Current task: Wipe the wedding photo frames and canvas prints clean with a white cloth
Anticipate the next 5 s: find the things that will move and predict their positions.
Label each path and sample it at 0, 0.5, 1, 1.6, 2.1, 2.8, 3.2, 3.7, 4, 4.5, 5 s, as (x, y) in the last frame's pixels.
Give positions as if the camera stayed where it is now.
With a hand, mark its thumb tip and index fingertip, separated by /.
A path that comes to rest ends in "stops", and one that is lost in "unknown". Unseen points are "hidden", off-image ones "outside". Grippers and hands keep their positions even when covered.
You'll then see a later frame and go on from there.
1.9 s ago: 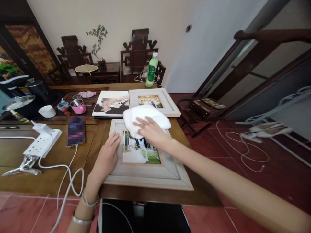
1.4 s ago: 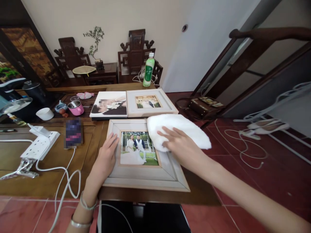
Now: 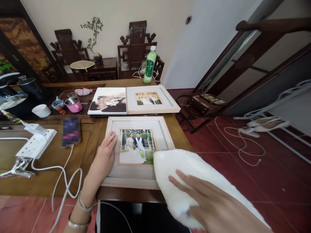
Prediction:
white fluffy cloth: (197, 186) (166, 123) (178, 171) (161, 135) (165, 152) (174, 176) (153, 128) (162, 171) (144, 135) (149, 158) (139, 123)
right hand: (195, 207)/(185, 217) (162, 137)/(152, 134) (178, 195)/(160, 194) (155, 153)/(146, 151) (164, 170)/(146, 166) (173, 203)/(152, 203) (149, 144)/(136, 140) (158, 195)/(141, 195) (142, 152)/(129, 150) (141, 181)/(134, 179) (129, 137)/(124, 135)

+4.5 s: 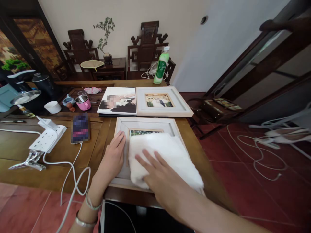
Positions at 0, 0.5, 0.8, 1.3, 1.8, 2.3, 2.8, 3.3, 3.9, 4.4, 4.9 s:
white fluffy cloth: (160, 161) (151, 124) (148, 149) (191, 173) (156, 173) (210, 170) (142, 119) (181, 120) (219, 187) (182, 125) (216, 195)
left hand: (121, 148)/(129, 137) (127, 148)/(127, 132) (126, 151)/(125, 131) (119, 149)/(128, 137) stops
right hand: (152, 184)/(144, 181) (140, 138)/(134, 136) (126, 167)/(122, 158) (162, 193)/(166, 195) (131, 194)/(138, 196) (211, 190)/(207, 208) (138, 131)/(131, 132) (179, 131)/(168, 135) (210, 209)/(205, 221) (179, 139)/(167, 134) (202, 222)/(200, 232)

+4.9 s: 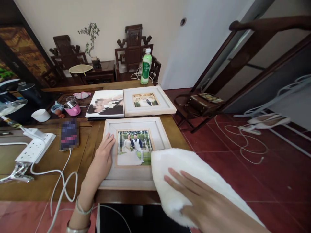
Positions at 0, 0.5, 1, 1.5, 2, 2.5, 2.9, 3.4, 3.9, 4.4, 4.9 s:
white fluffy cloth: (193, 185) (161, 126) (175, 170) (153, 128) (168, 171) (144, 127) (158, 171) (141, 125) (153, 164) (136, 128) (134, 162)
right hand: (183, 211)/(181, 221) (157, 139)/(147, 135) (172, 198)/(155, 194) (146, 142)/(139, 141) (165, 198)/(148, 197) (140, 141)/(131, 140) (151, 202)/(139, 200) (137, 139)/(128, 138) (155, 192)/(140, 194) (127, 142)/(121, 139) (123, 198)/(115, 186)

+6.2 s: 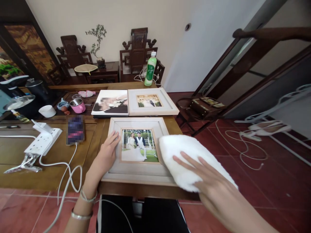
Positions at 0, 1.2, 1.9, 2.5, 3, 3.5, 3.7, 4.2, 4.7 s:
white fluffy cloth: (192, 163) (127, 121) (131, 118) (181, 142) (165, 122) (192, 176) (180, 156) (166, 137) (166, 144)
right hand: (201, 186)/(195, 197) (133, 133)/(124, 138) (134, 129)/(128, 133) (186, 159)/(172, 162) (161, 134)/(153, 130) (186, 199)/(173, 198) (180, 176)/(165, 174) (159, 155)/(152, 152) (161, 160)/(150, 157)

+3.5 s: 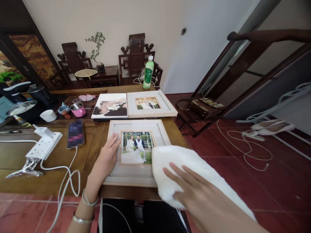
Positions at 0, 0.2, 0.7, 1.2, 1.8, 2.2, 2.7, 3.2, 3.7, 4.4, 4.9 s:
white fluffy cloth: (192, 178) (180, 158) (165, 138) (165, 146) (171, 160) (160, 137) (162, 154) (153, 132) (154, 159) (150, 148) (142, 125)
right hand: (186, 201)/(173, 201) (180, 178)/(165, 176) (158, 157)/(151, 154) (161, 162)/(150, 159) (165, 182)/(153, 180) (150, 152)/(143, 149) (151, 174)/(145, 172) (143, 146)/(138, 147) (146, 184)/(142, 182) (147, 170)/(138, 170) (137, 142)/(129, 139)

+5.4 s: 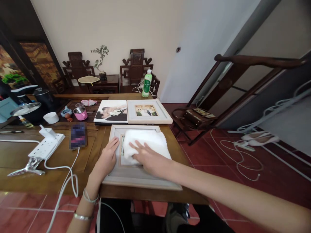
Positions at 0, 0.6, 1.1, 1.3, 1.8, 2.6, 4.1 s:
white fluffy cloth: (145, 146) (136, 159) (167, 164) (141, 171) (152, 170) (173, 168) (137, 125)
left hand: (113, 152)/(121, 141) (116, 146)/(119, 136) (112, 154)/(121, 140) stops
right hand: (148, 161)/(135, 161) (126, 183)/(121, 179) (168, 185)/(152, 184) (131, 199)/(127, 193) unknown

